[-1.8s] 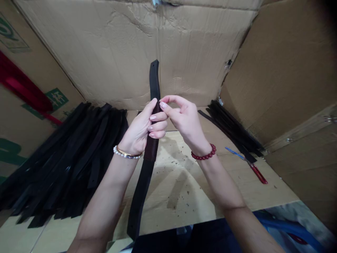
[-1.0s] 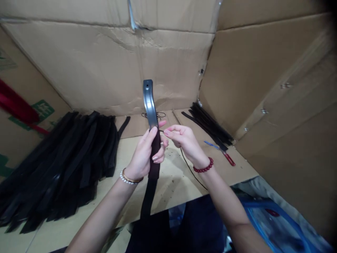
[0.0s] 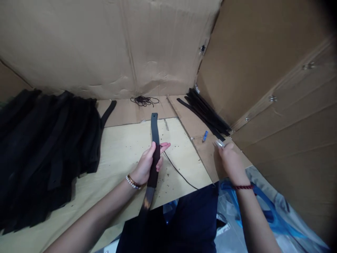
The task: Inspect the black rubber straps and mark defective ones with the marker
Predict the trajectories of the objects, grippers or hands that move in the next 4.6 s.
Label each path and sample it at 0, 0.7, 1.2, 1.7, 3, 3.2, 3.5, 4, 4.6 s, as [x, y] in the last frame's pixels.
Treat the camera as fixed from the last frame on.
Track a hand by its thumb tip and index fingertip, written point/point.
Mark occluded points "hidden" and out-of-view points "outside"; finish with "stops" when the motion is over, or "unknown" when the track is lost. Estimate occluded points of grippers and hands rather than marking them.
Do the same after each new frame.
black strap with cord-wrapped middle: [155, 165] [152, 166] [152, 168] [153, 169] [153, 172] [153, 172] [153, 172] [158, 168] [175, 156]
red thread snips: [205, 151] [164, 156] [164, 156] [164, 155] [164, 156] [164, 156] [167, 157] [202, 193] [241, 183]
thin dark cord: [178, 171] [189, 179] [190, 179] [188, 179] [188, 180] [188, 181] [193, 183] [184, 178] [204, 160]
left hand: [158, 141]/[169, 144] [154, 140]/[166, 140] [155, 141]/[168, 142] [159, 143]/[169, 144] [159, 146]/[169, 144] [159, 146]/[169, 144] [159, 145]/[169, 146] [163, 151]/[177, 154] [182, 138]/[188, 141]

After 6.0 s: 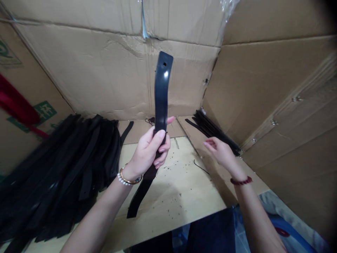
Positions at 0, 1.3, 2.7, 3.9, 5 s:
black strap with cord-wrapped middle: [156, 153] [158, 153] [146, 152] stops
small blue marker tube: [215, 154] [215, 154] [174, 110] [173, 111] [170, 111]
left hand: [166, 130]/[173, 117] [165, 129]/[175, 123] [156, 121]/[160, 131] stops
right hand: [204, 144]/[206, 144] [169, 137]/[168, 140] [172, 106]/[167, 102] [168, 108]/[164, 105] [165, 107]/[165, 110]

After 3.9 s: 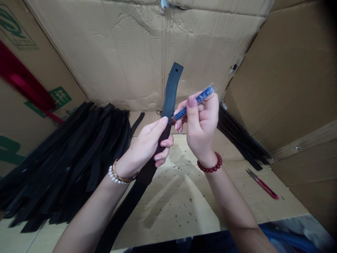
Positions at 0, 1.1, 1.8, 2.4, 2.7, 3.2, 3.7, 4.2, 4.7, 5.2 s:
black strap with cord-wrapped middle: [155, 155] [155, 156] [157, 155] [162, 154] [164, 154] [162, 156] [158, 158] [157, 157] [154, 153] [153, 157]
small blue marker tube: [193, 104] [190, 104] [184, 107] [203, 102] [208, 102] [197, 106] [187, 111] [184, 112] [181, 111] [179, 113]
left hand: [172, 118]/[176, 130] [172, 119]/[177, 130] [170, 117]/[178, 132] [175, 122]/[179, 136] [176, 123]/[184, 138] [176, 122]/[187, 134] [172, 121]/[183, 134] [167, 120]/[178, 139] [163, 118]/[174, 140] [163, 121]/[173, 143]
right hand: [190, 100]/[184, 96] [186, 98]/[185, 103] [177, 100]/[184, 111] [202, 91]/[198, 107] [204, 92]/[198, 106] [192, 98]/[193, 112] [178, 104]/[186, 118] [179, 104]/[182, 120] [180, 102]/[180, 121] [173, 110]/[177, 124]

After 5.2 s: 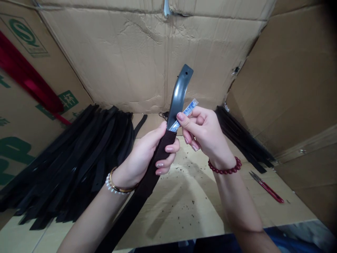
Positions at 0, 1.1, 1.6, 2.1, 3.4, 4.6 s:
small blue marker tube: [183, 116] [203, 109] [191, 113] [187, 113] [186, 113] [210, 106]
left hand: [167, 123]/[176, 144] [169, 122]/[184, 147] [168, 118]/[185, 145] [168, 119]/[181, 146] [167, 115]/[171, 153] [179, 129]/[190, 127]
right hand: [177, 113]/[180, 126] [201, 100]/[196, 118] [186, 107]/[189, 124] [181, 109]/[185, 126] [182, 108]/[184, 127] [214, 94]/[211, 113]

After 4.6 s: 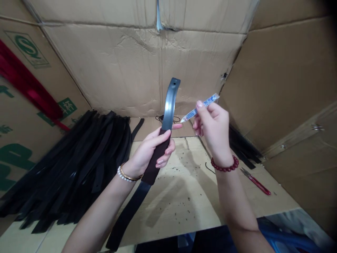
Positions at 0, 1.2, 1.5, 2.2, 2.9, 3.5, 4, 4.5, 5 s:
black strap with cord-wrapped middle: [157, 155] [189, 183] [203, 163] [231, 138] hidden hidden hidden hidden hidden
plain black strap: hidden hidden hidden hidden [92, 152] [139, 127] [175, 127] [166, 103] [169, 109]
small blue marker tube: [200, 109] [216, 149] stops
thin dark cord: [209, 168] [209, 168] [209, 168] [209, 168] [209, 168] [209, 165] [205, 146] [170, 121] [166, 124]
left hand: [171, 130]/[181, 128] [183, 149]/[186, 156] [171, 153]/[183, 155] [112, 162]/[109, 154] [102, 159]/[95, 159] [135, 135]/[141, 134] [185, 132]/[182, 126] [166, 132]/[168, 119] [159, 119]/[173, 124]
right hand: [199, 99]/[198, 116] [191, 195]/[180, 193] [216, 177]/[199, 171] [223, 137]/[224, 133] [185, 165]/[181, 162] [207, 166]/[208, 165] [211, 147]/[209, 152] [170, 123]/[171, 124] [170, 126]/[170, 129]

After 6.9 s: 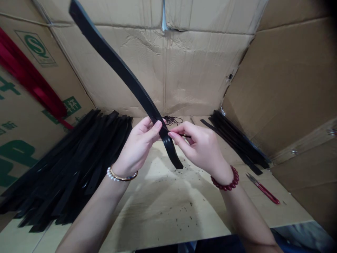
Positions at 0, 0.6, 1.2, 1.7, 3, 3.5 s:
plain black strap: [150, 109] [160, 125] [151, 119] [150, 120] [154, 124] [138, 116]
thin dark cord: [182, 136] [182, 138] [184, 135] [184, 134] [173, 141] [159, 144]
left hand: [163, 121]/[167, 121] [164, 124]/[167, 121] [164, 123]/[161, 116] [168, 128]/[161, 117] [171, 133]/[152, 118] [167, 126]/[147, 117]
right hand: [172, 135]/[172, 136] [173, 140]/[174, 142] [176, 134]/[173, 136] [176, 132]/[173, 133] [170, 145]/[170, 143] [156, 152]/[155, 159]

